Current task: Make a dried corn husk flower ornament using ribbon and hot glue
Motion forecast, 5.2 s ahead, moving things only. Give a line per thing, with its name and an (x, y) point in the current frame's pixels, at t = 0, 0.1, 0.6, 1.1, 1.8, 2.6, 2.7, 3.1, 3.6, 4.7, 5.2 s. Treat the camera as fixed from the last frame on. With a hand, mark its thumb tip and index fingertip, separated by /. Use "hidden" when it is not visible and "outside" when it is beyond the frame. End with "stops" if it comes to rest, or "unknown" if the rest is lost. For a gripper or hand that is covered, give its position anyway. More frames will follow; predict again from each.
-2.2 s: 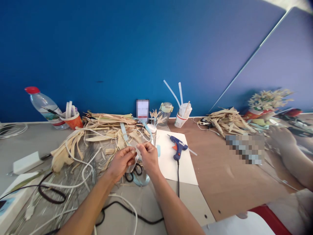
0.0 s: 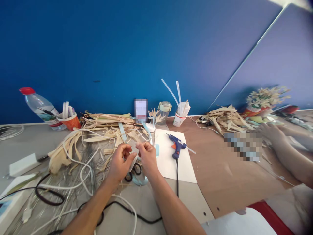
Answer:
black-handled scissors: (133, 170) (133, 170) (133, 170) (133, 170) (133, 170) (133, 170) (133, 170) (127, 166) (128, 163) (129, 157) (129, 157)
pale corn husk piece: (133, 157) (133, 159) (132, 160) (132, 161) (130, 164) (141, 151) (141, 148) (137, 149) stops
long light blue ribbon: (140, 182) (140, 182) (140, 182) (140, 182) (140, 182) (140, 182) (140, 182) (147, 158) (146, 156) (132, 186) (132, 186)
left hand: (133, 151)/(132, 151) (132, 151)/(133, 154) (128, 149)/(128, 158) (132, 150)/(133, 152) (115, 142)/(115, 144) (113, 142)/(114, 145) (113, 142)/(114, 144) (114, 142)/(115, 144) (114, 142)/(115, 144) (116, 143)/(117, 145) (122, 145)/(123, 149)
right hand: (138, 142)/(140, 150) (136, 143)/(138, 151) (136, 143)/(140, 151) (135, 144)/(138, 152) (132, 157)/(136, 150) (144, 144)/(143, 140) (145, 143)/(148, 136) (128, 171)/(130, 166) (132, 170)/(133, 165) (124, 161)/(126, 153) (125, 160)/(122, 153)

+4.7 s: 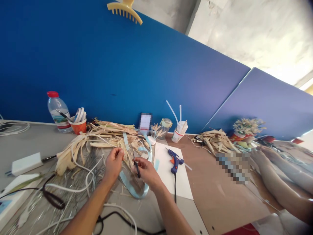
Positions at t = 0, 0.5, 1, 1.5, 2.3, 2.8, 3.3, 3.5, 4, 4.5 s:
black-handled scissors: (135, 164) (135, 165) (135, 166) (135, 166) (132, 169) stops
left hand: (124, 150)/(123, 153) (129, 153)/(129, 157) (129, 153)/(128, 158) (129, 153)/(128, 158) (131, 153)/(130, 156) (134, 155)/(133, 157) (138, 161)/(138, 163) (138, 159)/(136, 160) (138, 159)/(138, 158) (135, 157)/(134, 158)
right hand: (131, 168)/(131, 161) (131, 167)/(128, 160) (131, 168)/(128, 161) (131, 168)/(127, 162) (135, 168)/(133, 165) (140, 160)/(138, 154) (140, 160)/(137, 160) (144, 156)/(142, 160) (144, 155)/(143, 160) (139, 160)/(137, 163)

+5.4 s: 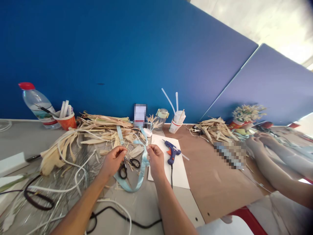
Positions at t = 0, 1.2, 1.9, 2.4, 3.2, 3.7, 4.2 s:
left hand: (126, 151)/(127, 151) (107, 143)/(111, 144) (100, 142)/(106, 144) (102, 143)/(108, 144) stops
right hand: (148, 147)/(146, 149) (138, 165)/(137, 166) (125, 147)/(123, 148) (117, 143)/(116, 144) (132, 135)/(131, 137) (128, 140)/(126, 141) (129, 140)/(128, 143)

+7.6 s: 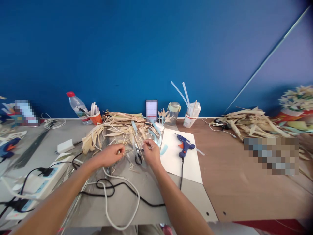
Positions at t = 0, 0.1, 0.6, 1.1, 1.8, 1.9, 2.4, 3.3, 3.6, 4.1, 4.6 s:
left hand: (121, 154)/(121, 156) (121, 155)/(122, 157) (118, 147)/(120, 150) (140, 147)/(140, 148) (145, 146)/(145, 148) (145, 146)/(145, 148) (142, 143)/(144, 145) (142, 144)/(141, 151) (144, 146)/(142, 151) (142, 145)/(140, 151) (138, 144)/(136, 148)
right hand: (144, 143)/(141, 144) (144, 143)/(141, 144) (143, 143)/(141, 145) (148, 138)/(148, 140) (146, 138)/(148, 141) (145, 139)/(147, 141) (143, 141)/(145, 142) (145, 140)/(144, 140) (145, 138)/(147, 147) (145, 142)/(145, 146) (145, 141)/(142, 142)

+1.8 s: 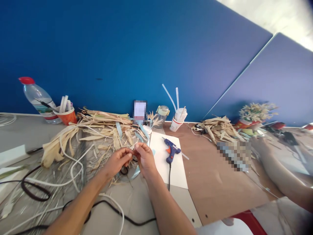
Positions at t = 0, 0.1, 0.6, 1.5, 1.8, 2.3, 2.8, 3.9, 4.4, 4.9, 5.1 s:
left hand: (134, 154)/(133, 156) (134, 154)/(133, 155) (130, 151)/(131, 152) (130, 152)/(127, 159) (132, 154)/(129, 160) (130, 153)/(126, 160) (125, 152)/(122, 157) (117, 147)/(115, 151) (118, 148)/(116, 152) stops
right hand: (135, 145)/(137, 148) (134, 146)/(136, 148) (132, 148)/(133, 149) (133, 147)/(132, 146) (134, 145)/(136, 155) (133, 149)/(133, 154) (134, 148)/(130, 150) (141, 147)/(135, 144) (137, 148)/(135, 146) (140, 144)/(139, 141) (134, 142)/(135, 146)

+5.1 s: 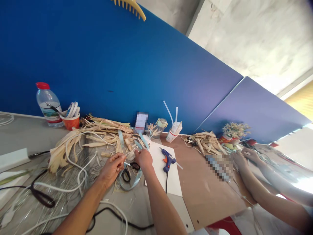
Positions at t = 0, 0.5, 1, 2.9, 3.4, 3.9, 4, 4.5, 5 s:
black-handled scissors: (128, 168) (128, 168) (128, 168) (128, 168) (129, 167) (138, 155) (142, 151) (130, 157) (137, 157)
pale corn husk piece: (132, 155) (135, 150) (135, 152) hidden hidden (113, 145) (115, 145) (121, 153) (127, 153)
right hand: (136, 151)/(137, 154) (138, 148)/(138, 154) (133, 156)/(134, 156) (135, 156)/(133, 159) (138, 168)/(135, 165) (147, 157)/(143, 154) (149, 155)/(147, 152) (132, 159)/(132, 160) (137, 157)/(132, 154)

